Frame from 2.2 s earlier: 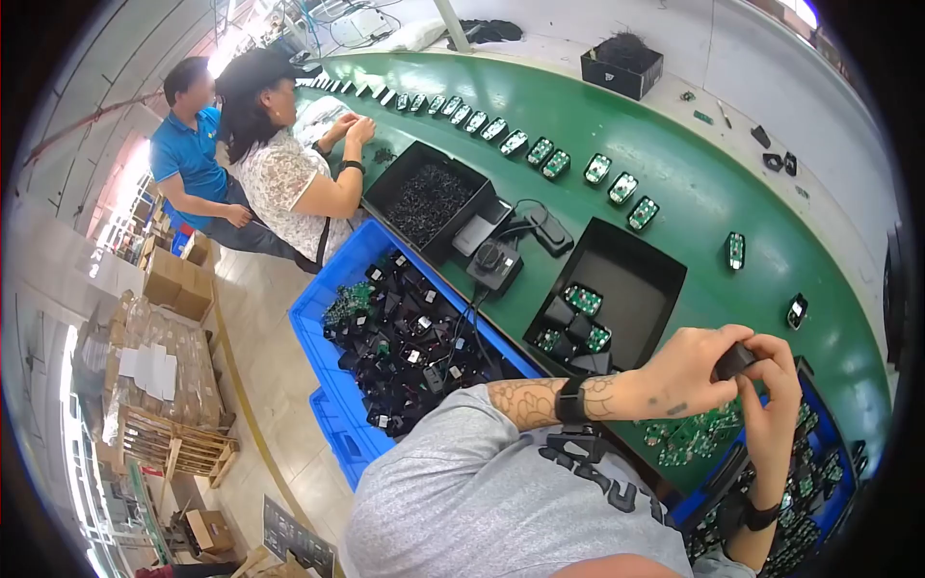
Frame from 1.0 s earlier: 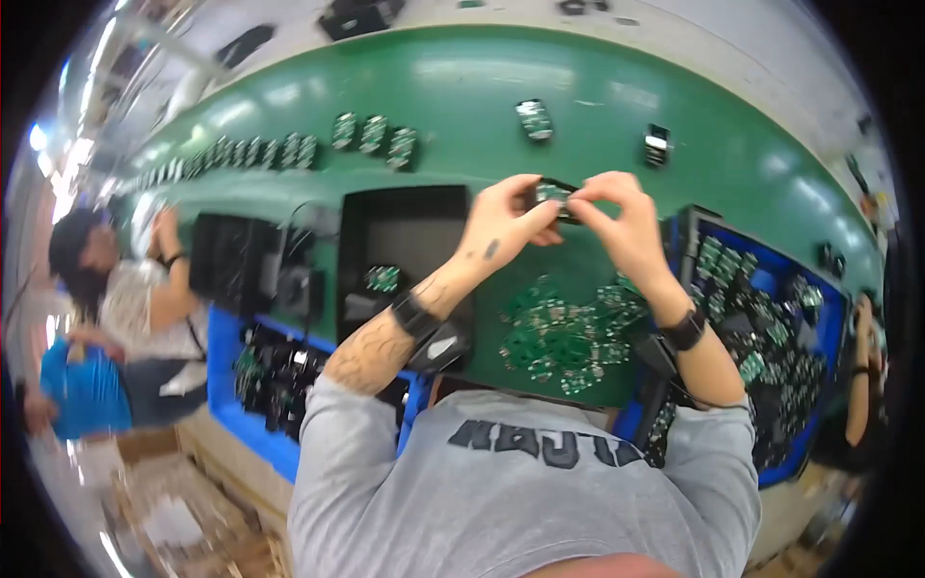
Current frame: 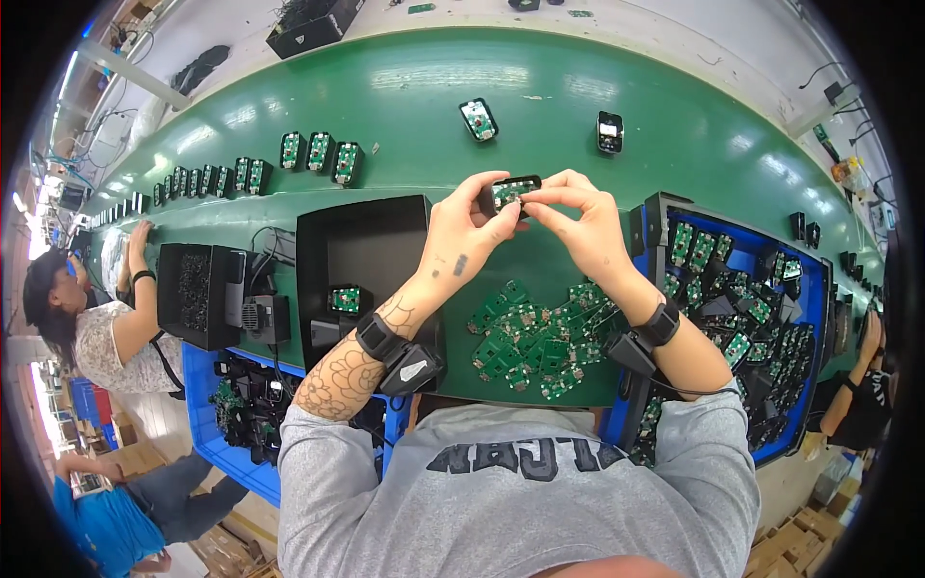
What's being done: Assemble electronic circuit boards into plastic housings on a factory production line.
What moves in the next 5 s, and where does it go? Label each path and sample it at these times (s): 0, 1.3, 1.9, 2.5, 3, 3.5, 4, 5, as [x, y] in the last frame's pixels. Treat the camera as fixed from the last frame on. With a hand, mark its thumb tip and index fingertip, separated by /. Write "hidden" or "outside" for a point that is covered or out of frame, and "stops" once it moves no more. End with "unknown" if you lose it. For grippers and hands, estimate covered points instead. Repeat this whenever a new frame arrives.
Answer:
black plastic housing with circuit board: [512, 195] [555, 189] [563, 144] [556, 133] stops
black plastic housing: [610, 133] [610, 133] [610, 133] [600, 133] [594, 128] [573, 167] [577, 170] [594, 180]
green circuit board: hidden hidden hidden [614, 255] [635, 139] [570, 155] [571, 164] [566, 178]
left hand: [516, 209]/[508, 180] [525, 209]/[521, 184] [518, 144]/[509, 132] [590, 132]/[580, 116] [565, 128]/[561, 120] [535, 175]/[531, 156] [541, 177]/[537, 157] [557, 193]/[546, 148]
right hand: [533, 210]/[530, 198] [543, 211]/[541, 203] [611, 238]/[608, 218] [627, 259]/[618, 244] [655, 163]/[642, 144] [594, 173]/[582, 150] [600, 178]/[587, 155] [585, 204]/[584, 167]

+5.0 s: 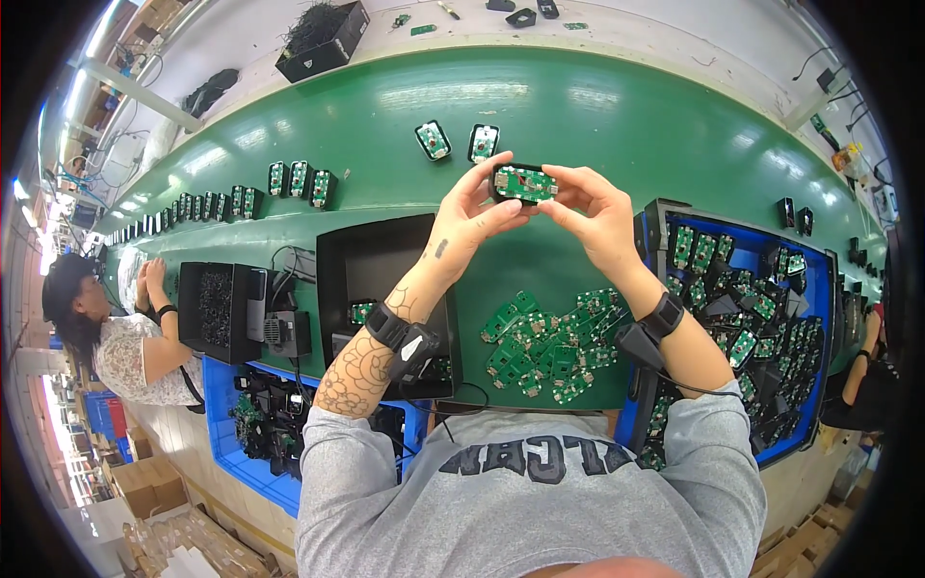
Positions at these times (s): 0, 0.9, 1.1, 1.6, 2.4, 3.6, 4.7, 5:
black plastic housing: [522, 185] [524, 182] [520, 188] [534, 206] [535, 202] [563, 190] [561, 193] [572, 198]
green circuit board: [526, 184] [524, 190] [522, 195] [535, 212] [535, 198] [558, 190] [519, 197] [524, 196]
left hand: [513, 200]/[506, 156] [519, 196]/[505, 148] [517, 201]/[511, 150] [528, 214]/[531, 160] [533, 217]/[527, 161] [551, 207]/[541, 155] [540, 214]/[516, 162] [531, 208]/[518, 160]
right hand: [547, 208]/[545, 171] [546, 216]/[546, 180] [543, 222]/[545, 183] [553, 205]/[546, 177] [569, 194]/[568, 202] [570, 226]/[593, 207] [532, 199]/[526, 171] [529, 198]/[519, 172]

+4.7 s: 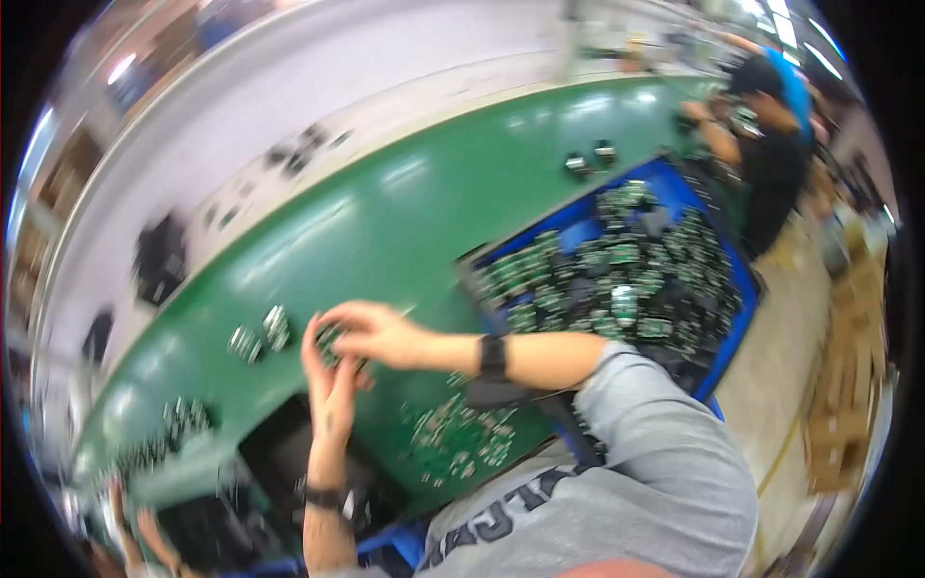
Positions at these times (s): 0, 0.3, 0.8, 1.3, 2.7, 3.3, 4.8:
green circuit board: [330, 345] [333, 341] [328, 343] [340, 343] [329, 347] [335, 328] [347, 336]
left hand: [351, 350]/[313, 316] [343, 348]/[313, 314] [342, 349]/[315, 320] [345, 354]/[326, 323] [324, 351]/[330, 332] [340, 336]/[335, 314] [349, 347]/[335, 323]
right hand: [339, 342]/[324, 319] [336, 343]/[319, 324] [333, 346]/[317, 328] [344, 346]/[316, 318] [337, 343]/[332, 343] [354, 328]/[351, 327] [365, 337]/[364, 333]

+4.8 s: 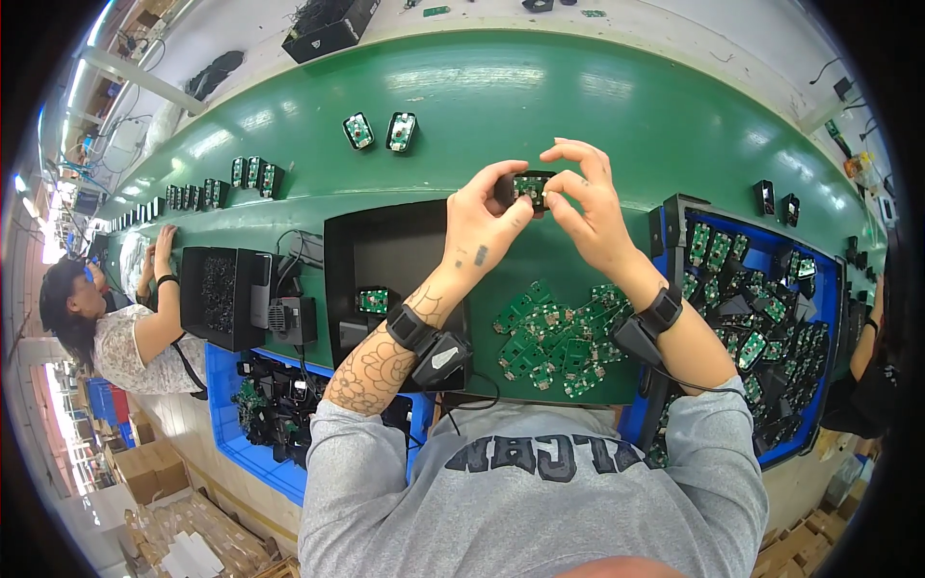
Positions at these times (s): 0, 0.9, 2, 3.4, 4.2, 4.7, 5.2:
black plastic housing: [526, 191] [518, 196] [606, 273] [528, 161] [504, 166] stops
green circuit board: [532, 189] [531, 190] [604, 276] [529, 159] [504, 165] stops
black plastic housing: [765, 197] [765, 197] [765, 197] [750, 186] [531, 198] [532, 208] [571, 252]
green circuit board: hidden hidden hidden hidden hidden [538, 282] [607, 310]
left hand: [527, 200]/[524, 170] [528, 207]/[522, 176] [521, 231]/[542, 239] [505, 155]/[516, 130] [513, 192]/[523, 171] [508, 197]/[524, 169] [535, 223]/[581, 239]
right hand: [552, 202]/[553, 198] [542, 207]/[544, 205] [567, 274]/[571, 262] [739, 183]/[750, 162] [572, 234]/[574, 226] [565, 290]/[565, 284] [631, 313]/[629, 286]

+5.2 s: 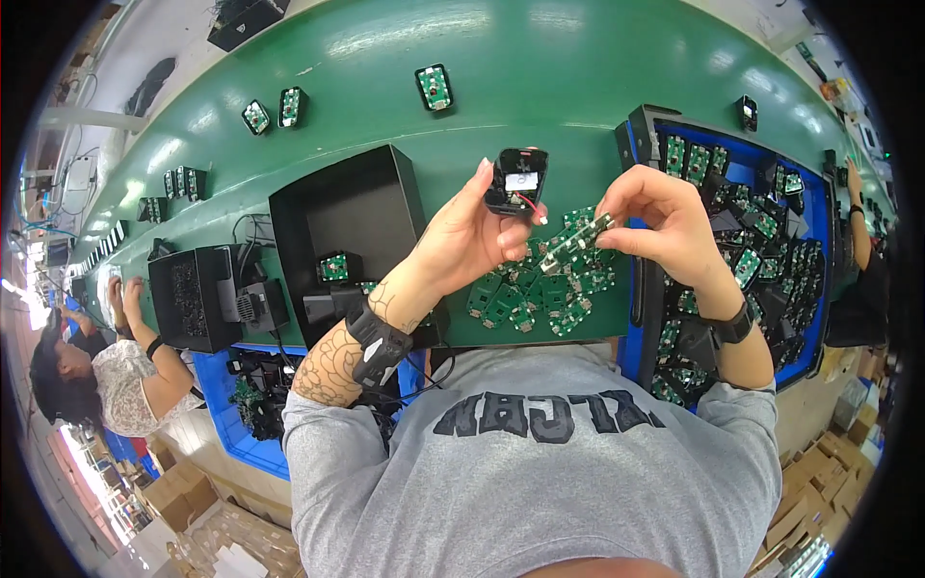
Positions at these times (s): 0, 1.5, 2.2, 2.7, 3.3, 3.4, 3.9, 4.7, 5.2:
black plastic housing: [517, 181] [543, 207] [545, 204] [542, 202] [542, 203] [541, 203] [555, 199] [526, 215] [557, 225]
green circuit board: [577, 241] [551, 214] [543, 205] [541, 204] [541, 204] [539, 204] [550, 199] [526, 211] [555, 224]
left hand: [474, 157]/[533, 166] [563, 246]/[535, 147] [561, 249]/[537, 154] [554, 230]/[535, 149] [548, 218]/[542, 161] [548, 218]/[541, 162] [538, 218]/[539, 157] [545, 221]/[527, 185] [540, 231]/[556, 193]
right hand: [605, 242]/[598, 211] [565, 189]/[558, 170] [559, 184]/[560, 169] [554, 184]/[557, 153] [535, 208]/[523, 171] [535, 206]/[523, 170] [559, 198]/[540, 161] [558, 234]/[548, 221] [587, 216]/[572, 228]

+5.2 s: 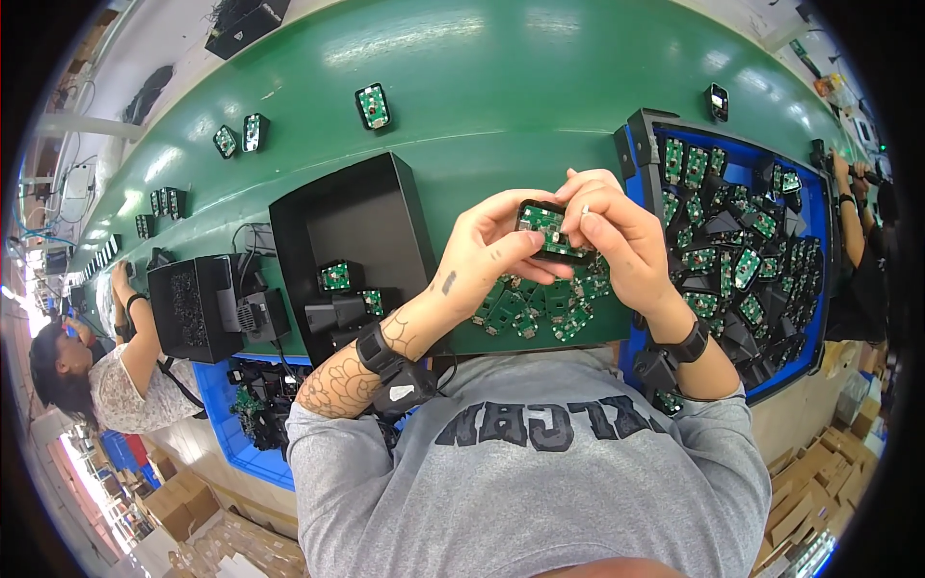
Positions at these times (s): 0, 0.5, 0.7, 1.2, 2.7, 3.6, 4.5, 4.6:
black plastic housing: [555, 231] [538, 222] [539, 224] [534, 221] [539, 209] [488, 132] [424, 86] [424, 86]
green circuit board: [554, 230] [545, 220] [545, 222] [546, 217] [546, 207] [503, 139] [424, 85] [424, 85]
black plastic housing: [717, 103] [717, 103] [717, 103] [717, 103] [717, 103] [717, 103] [522, 151] [501, 156]
left hand: [539, 237]/[554, 198] [535, 236]/[536, 189] [537, 238]/[538, 193] [536, 237]/[536, 192] [537, 227]/[533, 179] [483, 155]/[475, 107] [533, 146]/[537, 132] [501, 149]/[521, 146]
right hand: [586, 221]/[570, 234] [572, 240]/[579, 243] [571, 240]/[579, 243] [567, 239]/[572, 239] [566, 216]/[571, 208] [641, 126]/[624, 120] [535, 171]/[515, 117] [530, 197]/[501, 147]

